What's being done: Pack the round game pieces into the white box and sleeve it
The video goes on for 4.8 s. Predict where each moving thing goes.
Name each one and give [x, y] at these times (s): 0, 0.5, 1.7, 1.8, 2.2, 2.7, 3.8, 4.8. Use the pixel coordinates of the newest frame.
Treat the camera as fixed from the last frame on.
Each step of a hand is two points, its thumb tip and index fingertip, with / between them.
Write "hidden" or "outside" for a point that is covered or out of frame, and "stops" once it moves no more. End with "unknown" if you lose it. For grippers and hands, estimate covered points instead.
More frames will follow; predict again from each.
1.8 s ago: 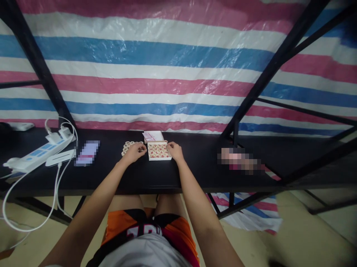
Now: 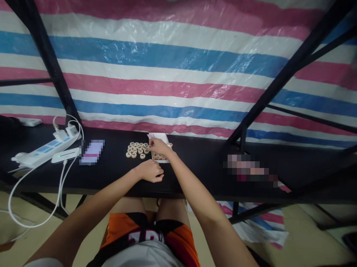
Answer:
folded white paper with red lines: [152, 138] [157, 139] [160, 138] stops
round wooden game piece: [142, 156] [142, 156] hidden hidden hidden hidden [145, 157] [153, 158]
left hand: [163, 176]/[158, 176] [161, 173]/[155, 175] [157, 162]/[156, 164] [157, 162]/[156, 164] [154, 164]/[154, 164] [153, 159]/[152, 159] [149, 158]/[149, 159] [157, 160]/[155, 162]
right hand: [150, 150]/[150, 146] [164, 141]/[161, 140] [155, 148]/[154, 147] [153, 149]/[152, 148] [170, 140]/[167, 139] [172, 144]/[169, 143] [171, 148]/[169, 147] [171, 149]/[169, 147]

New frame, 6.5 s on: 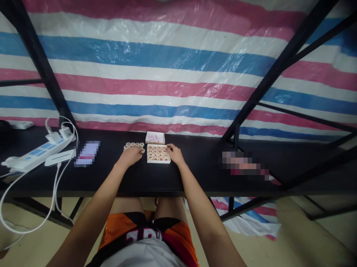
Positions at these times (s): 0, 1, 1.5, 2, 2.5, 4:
round wooden game piece: hidden [146, 152] [154, 156] hidden hidden hidden
left hand: [140, 155]/[140, 156] [148, 154]/[149, 155] [156, 158]/[157, 159] [156, 161]/[158, 162] [157, 161]/[159, 160] [136, 151]/[134, 151]

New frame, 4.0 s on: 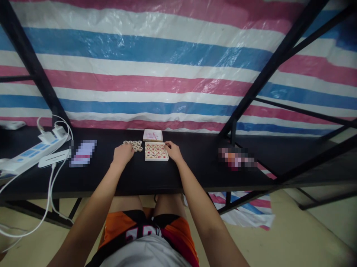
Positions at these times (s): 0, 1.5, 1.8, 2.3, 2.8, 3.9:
round wooden game piece: [122, 153] [122, 153] [122, 153] [122, 153] hidden [132, 154]
left hand: [133, 149]/[132, 150] [150, 152]/[150, 154] [151, 153]/[150, 154] [147, 149]/[147, 150] [128, 146]/[125, 148] [136, 156]/[138, 152]
right hand: [166, 146]/[164, 144] [153, 154]/[150, 152] [153, 155]/[150, 153] [162, 153]/[161, 151] [162, 154]/[163, 157] [163, 148]/[163, 152]

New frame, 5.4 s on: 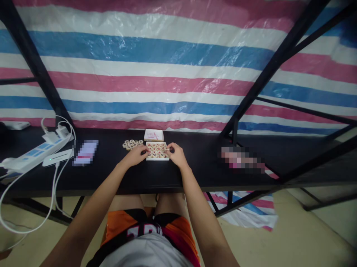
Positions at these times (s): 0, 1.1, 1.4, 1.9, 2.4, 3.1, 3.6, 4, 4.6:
round wooden game piece: hidden hidden hidden [132, 148] [135, 150] [138, 152] [140, 149] [148, 151] hidden
left hand: [149, 152]/[149, 154] [145, 150]/[144, 150] [131, 147]/[130, 147] [135, 149]/[133, 147] [138, 153]/[137, 151] [140, 154]/[142, 154] [145, 150]/[145, 150] [150, 152]/[150, 153] [152, 154]/[154, 155]
right hand: [167, 151]/[167, 150] [165, 150]/[164, 153] [161, 152]/[159, 156] [163, 149]/[161, 152] [164, 149]/[162, 152] [164, 149]/[163, 152] [169, 149]/[167, 150] stops

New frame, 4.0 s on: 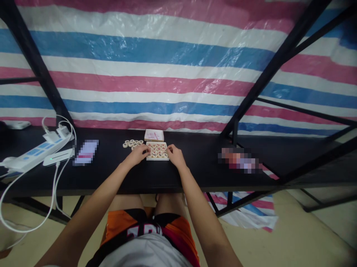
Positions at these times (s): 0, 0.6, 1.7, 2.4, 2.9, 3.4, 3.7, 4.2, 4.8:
round wooden game piece: hidden hidden hidden [135, 148] [151, 150] hidden hidden hidden hidden
left hand: [150, 152]/[150, 153] [153, 154]/[154, 154] [144, 147]/[144, 146] [138, 149]/[138, 148] [153, 153]/[152, 152] [152, 151]/[152, 151] [149, 148]/[151, 149] [146, 150]/[147, 151] [148, 151]/[149, 151]
right hand: [168, 150]/[166, 149] [168, 150]/[166, 149] [168, 150]/[166, 149] [168, 150]/[166, 150] [156, 153]/[153, 148] [153, 153]/[150, 149] [156, 151]/[155, 149] [159, 151]/[159, 149] [159, 151]/[156, 151]

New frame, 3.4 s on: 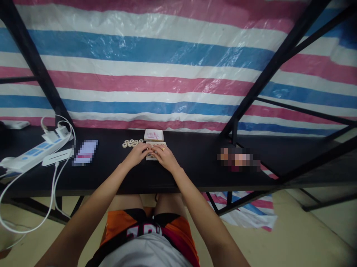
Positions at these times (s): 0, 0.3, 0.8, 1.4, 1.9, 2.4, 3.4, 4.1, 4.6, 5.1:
round wooden game piece: hidden hidden hidden hidden hidden [140, 147] [157, 148] hidden hidden hidden
left hand: [152, 151]/[152, 151] [149, 148]/[150, 148] [146, 150]/[146, 151] [148, 151]/[149, 151] [127, 148]/[127, 145] [143, 148]/[141, 147] [149, 149]/[148, 149] [134, 149]/[133, 143] [133, 149]/[132, 146] [132, 148]/[132, 148]
right hand: [153, 153]/[150, 149] [156, 151]/[154, 149] [159, 151]/[159, 149] [159, 151]/[156, 151] [169, 149]/[166, 148] [168, 147]/[167, 145] [159, 152]/[160, 144] [163, 151]/[160, 153] [167, 149]/[165, 149] [166, 148]/[165, 148]

